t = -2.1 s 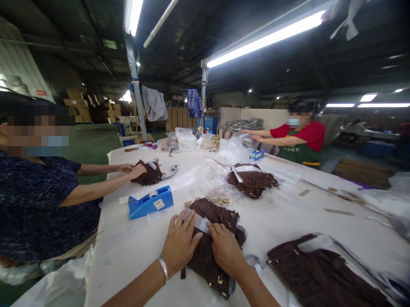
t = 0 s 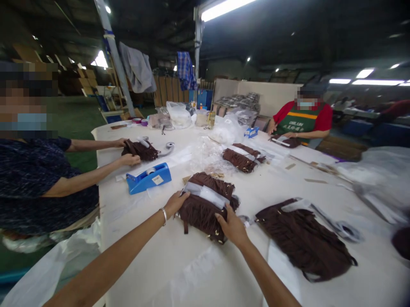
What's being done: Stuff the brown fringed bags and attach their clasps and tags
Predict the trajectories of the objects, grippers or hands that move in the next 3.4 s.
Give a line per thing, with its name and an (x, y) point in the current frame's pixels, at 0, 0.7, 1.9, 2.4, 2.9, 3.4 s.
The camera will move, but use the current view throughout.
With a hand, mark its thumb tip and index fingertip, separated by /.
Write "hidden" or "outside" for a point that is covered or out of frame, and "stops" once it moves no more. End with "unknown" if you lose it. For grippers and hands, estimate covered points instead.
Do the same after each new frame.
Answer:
long white tissue paper strip: (195, 273) outside hidden outside outside outside
left hand: (191, 192)/(189, 196) outside unknown
right hand: (219, 213)/(226, 202) (222, 282)/(218, 280) outside (304, 296)/(293, 283) (306, 281)/(291, 261) (318, 254)/(305, 240)

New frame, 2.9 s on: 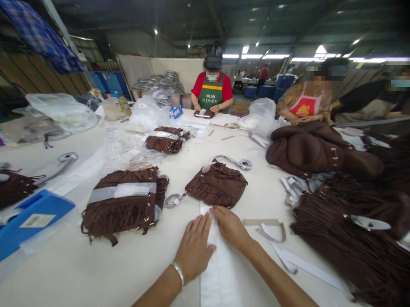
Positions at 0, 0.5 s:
long white tissue paper strip: (217, 264) (216, 256)
right hand: (221, 218)/(211, 210) (224, 194)/(217, 189)

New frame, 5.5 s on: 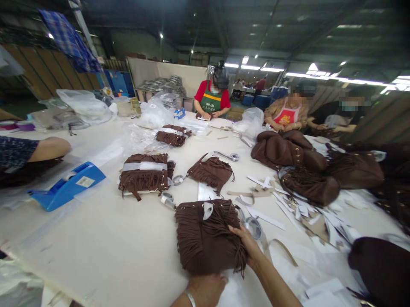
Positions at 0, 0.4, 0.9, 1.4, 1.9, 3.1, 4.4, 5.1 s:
brown fringed bag with white-wrapped clasp: (210, 237) (211, 239) (209, 242) (211, 241) (211, 241) (211, 241) (217, 232) (211, 233)
left hand: (224, 284)/(224, 286) (215, 285)/(214, 286) (191, 294)/(198, 286) (202, 280)/(208, 257) (199, 273)/(209, 263) (194, 282)/(192, 254) (207, 233)/(204, 225) (200, 245)/(198, 237)
right hand: (230, 229)/(227, 222) (234, 234)/(230, 227) (238, 237)/(243, 226) (250, 271)/(247, 257) (250, 248)/(250, 241) (243, 281)/(241, 254) (243, 243)/(241, 241) (240, 249)/(236, 242)

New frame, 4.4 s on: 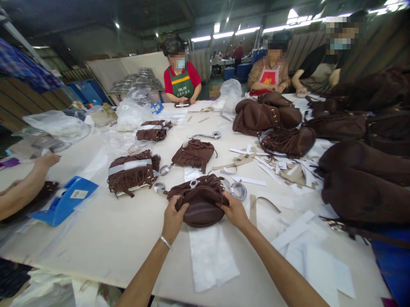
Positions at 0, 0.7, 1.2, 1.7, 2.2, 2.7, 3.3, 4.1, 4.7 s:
brown fringed bag with white-wrapped clasp: (200, 201) (197, 204) (194, 206) (196, 206) (193, 207) stops
left hand: (187, 203)/(185, 199) (187, 215)/(185, 210) (186, 217)/(185, 211) (186, 227)/(181, 221) (186, 222)/(183, 213) (191, 224)/(187, 219) (184, 228)/(187, 212) (179, 237)/(179, 230) (168, 199)/(168, 204)
right hand: (221, 204)/(220, 202) (223, 210)/(220, 205) (206, 212)/(196, 207) (208, 227)/(204, 226) (206, 226)/(196, 211) (211, 211)/(205, 204) (211, 217)/(203, 210) (210, 232)/(201, 226) (207, 240)/(198, 228)

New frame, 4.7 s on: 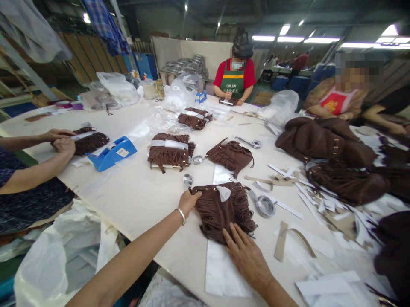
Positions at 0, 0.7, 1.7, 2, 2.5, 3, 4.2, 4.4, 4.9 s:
brown fringed bag with white-wrapped clasp: (222, 211) (226, 206) (215, 203) (219, 204) (219, 204) (222, 206) (218, 208) (217, 205) (221, 210)
left hand: (202, 190)/(199, 195) (217, 210)/(218, 204) unknown
right hand: (229, 247)/(224, 231) (226, 244)/(222, 227) (198, 186)/(205, 190) (193, 180)/(201, 180) (198, 173)/(203, 182) (202, 174)/(207, 181) (202, 176)/(205, 182) (201, 176)/(205, 182) (200, 177)/(204, 178)

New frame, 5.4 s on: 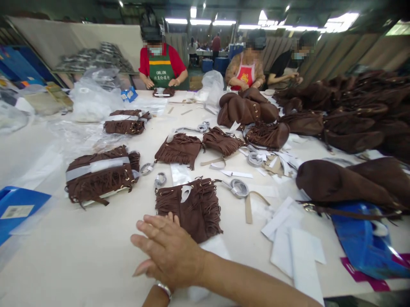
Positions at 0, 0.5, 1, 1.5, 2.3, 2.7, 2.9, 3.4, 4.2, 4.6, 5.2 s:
brown fringed bag with white-wrapped clasp: (188, 210) (192, 207) (196, 211) (202, 209) (198, 210) (198, 212) (197, 212) (193, 214) (190, 215) (188, 215) (188, 219)
left hand: (182, 241)/(188, 233) (189, 238)/(184, 218) (212, 227)/(213, 216) (214, 219)/(208, 214) (208, 214)/(213, 206) (209, 215)/(213, 205) (210, 216)/(212, 205) (210, 216)/(211, 203) (213, 221)/(214, 205) (196, 220)/(203, 214) (184, 224)/(180, 206)
right hand: (144, 271)/(139, 238) (200, 239)/(193, 226) (230, 208)/(224, 201) (231, 222)/(224, 212) (224, 227)/(224, 223) (229, 236)/(224, 233) (227, 232)/(221, 224) (239, 231)/(225, 222) (250, 209)/(242, 189) (206, 195)/(199, 181) (206, 201)/(197, 187)

